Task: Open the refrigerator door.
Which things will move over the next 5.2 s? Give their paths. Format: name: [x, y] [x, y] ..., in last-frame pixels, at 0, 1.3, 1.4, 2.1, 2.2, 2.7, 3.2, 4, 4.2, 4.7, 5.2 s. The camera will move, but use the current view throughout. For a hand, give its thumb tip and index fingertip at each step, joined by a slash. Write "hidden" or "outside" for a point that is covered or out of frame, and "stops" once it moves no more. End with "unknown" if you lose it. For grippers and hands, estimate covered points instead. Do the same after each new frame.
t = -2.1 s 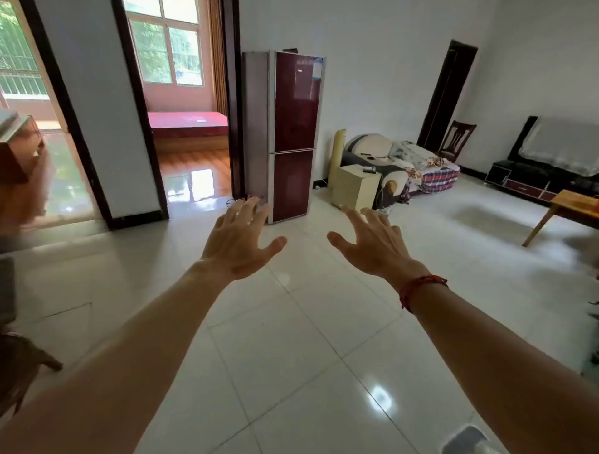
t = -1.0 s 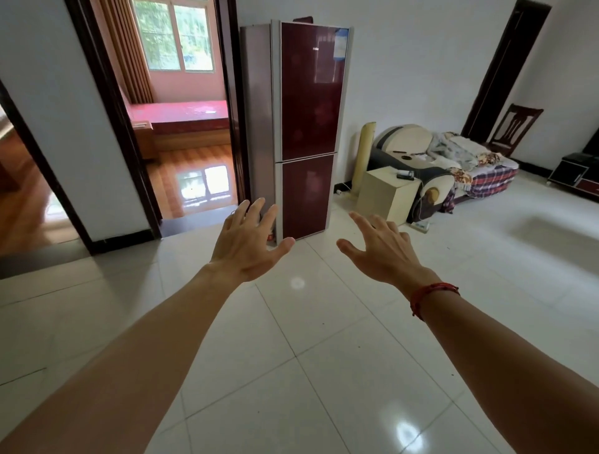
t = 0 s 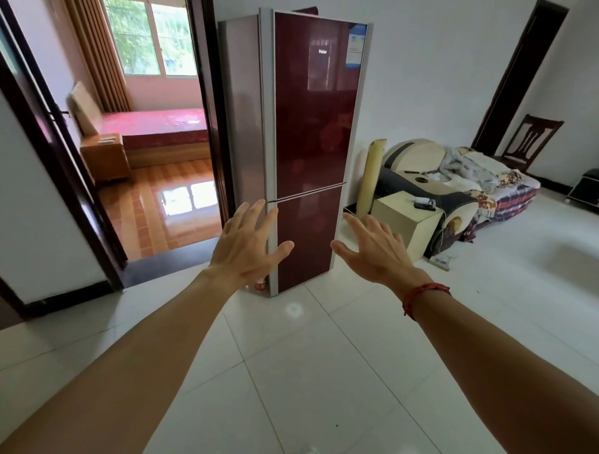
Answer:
maroon upper refrigerator door: [316, 110] [316, 110] [316, 110] [316, 110] [316, 110] [316, 107] [319, 102] [324, 98] [328, 100] [350, 107] [366, 112]
left hand: [290, 241]/[273, 207] [276, 136]/[268, 125] [275, 129]/[268, 118] [275, 109]/[266, 96] [275, 104]/[263, 91] [268, 92]/[267, 92] [267, 95]/[267, 97] [284, 104]/[282, 102] [298, 110]/[297, 107] [326, 112]/[326, 111] [342, 127]/[346, 123]
right hand: [333, 241]/[345, 210] [294, 138]/[302, 124] [293, 132]/[302, 118] [291, 117]/[299, 103] [289, 117]/[298, 103] [268, 125]/[288, 102] [263, 124]/[285, 105] [276, 127]/[302, 110] [289, 133]/[313, 112] [334, 139]/[348, 119] [379, 145]/[387, 132]

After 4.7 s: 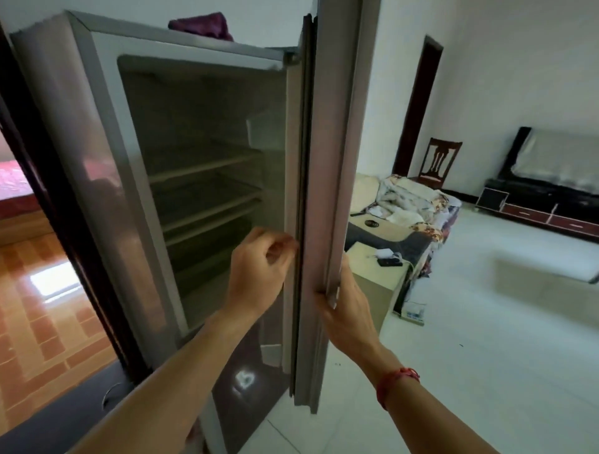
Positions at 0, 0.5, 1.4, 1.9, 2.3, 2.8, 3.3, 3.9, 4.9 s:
maroon upper refrigerator door: [328, 206] [358, 208] [390, 180] [388, 170] stops
left hand: [294, 244]/[293, 240] [320, 249]/[324, 235] [409, 229]/[412, 228] [418, 227]/[432, 209] [424, 227]/[435, 202] [433, 228]/[435, 199] [421, 232]/[405, 203] [340, 240]/[319, 205] [431, 252]/[420, 214]
right hand: [317, 291]/[338, 244] [408, 282]/[414, 254] [460, 259]/[473, 228] [454, 235]/[472, 210] [451, 227]/[467, 203] [454, 223]/[473, 205] [448, 227]/[468, 199] [381, 236]/[398, 203] [492, 267]/[524, 239]

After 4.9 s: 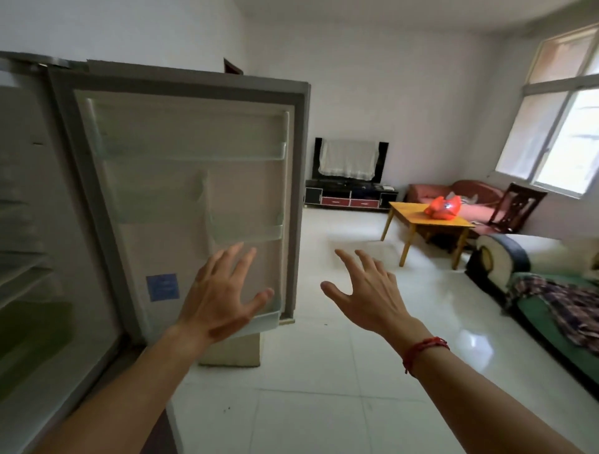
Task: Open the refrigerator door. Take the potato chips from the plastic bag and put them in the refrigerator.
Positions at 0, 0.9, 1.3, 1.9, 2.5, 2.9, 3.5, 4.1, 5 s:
left hand: [271, 288]/[252, 247] [487, 339]/[454, 290] [534, 331]/[497, 288] [504, 271]/[483, 250] [505, 233]/[492, 222] [513, 216]/[500, 208] [488, 203]/[479, 197] [477, 193]/[470, 189] [464, 187]/[459, 184]
right hand: [324, 281]/[338, 246] [555, 357]/[583, 321] outside [546, 283]/[563, 264] [532, 242]/[545, 232] [533, 223]/[541, 216] [506, 207]/[510, 202] [492, 196]/[495, 193] [473, 188]/[476, 185]

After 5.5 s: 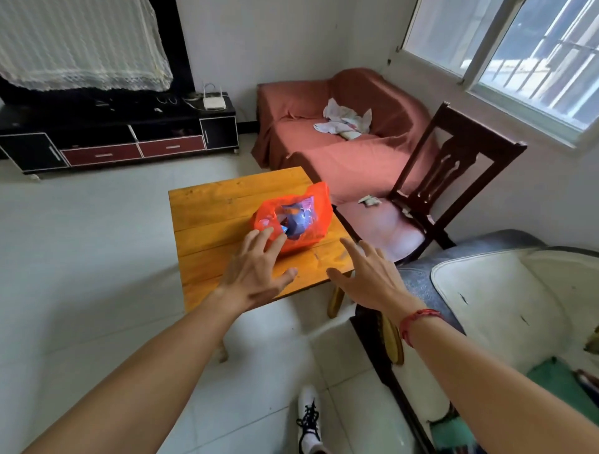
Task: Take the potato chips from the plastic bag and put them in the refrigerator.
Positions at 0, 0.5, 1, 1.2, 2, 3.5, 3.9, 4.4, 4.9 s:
blue Lay's potato chip bag: [298, 219] [298, 219] [298, 219] [298, 219] [301, 214] [301, 202] [292, 156] [276, 62] [243, 54]
left hand: [294, 268]/[281, 234] [306, 205]/[291, 192] [306, 191]/[292, 186] [304, 192]/[292, 187] [296, 208]/[289, 212] [296, 199]/[290, 195] [287, 152]/[280, 146] [270, 56]/[256, 37] [240, 46]/[221, 26]
right hand: [328, 268]/[343, 234] [326, 203]/[335, 185] [316, 192]/[323, 180] [314, 193]/[321, 181] [307, 206]/[312, 205] [305, 195]/[309, 194] [300, 153]/[303, 145] [285, 61]/[290, 50] [256, 52]/[256, 36]

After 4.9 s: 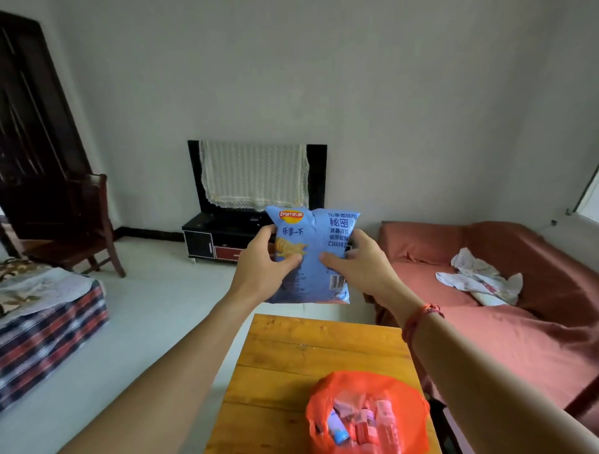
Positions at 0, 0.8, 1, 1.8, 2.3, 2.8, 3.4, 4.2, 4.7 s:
blue Lay's potato chip bag: [310, 255] outside hidden hidden hidden hidden hidden hidden hidden
left hand: [301, 253]/[289, 233] outside unknown
right hand: [322, 256]/[331, 238] outside unknown

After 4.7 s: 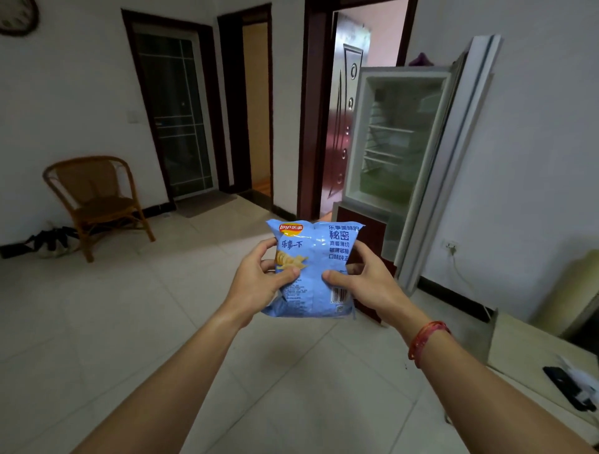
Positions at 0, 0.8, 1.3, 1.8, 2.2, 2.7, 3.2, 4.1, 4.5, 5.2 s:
blue Lay's potato chip bag: [312, 269] [300, 179] [310, 157] [346, 150] [363, 145] [387, 137] [391, 137] [400, 139] [412, 137] [421, 145]
left hand: [300, 271]/[289, 241] [294, 175]/[291, 164] [305, 156]/[304, 144] [339, 146]/[342, 138] [358, 143]/[365, 142] [380, 133]/[393, 146] [393, 137]/[401, 136] [400, 136]/[405, 138] [412, 134]/[417, 131] [420, 144]/[427, 138]
right hand: [324, 277]/[333, 245] [306, 182]/[313, 169] [314, 161]/[325, 150] [349, 152]/[359, 143] [363, 139]/[370, 140] [390, 137]/[384, 132] [391, 123]/[396, 133] [398, 136]/[409, 135] [411, 133]/[424, 130] [418, 146]/[429, 141]

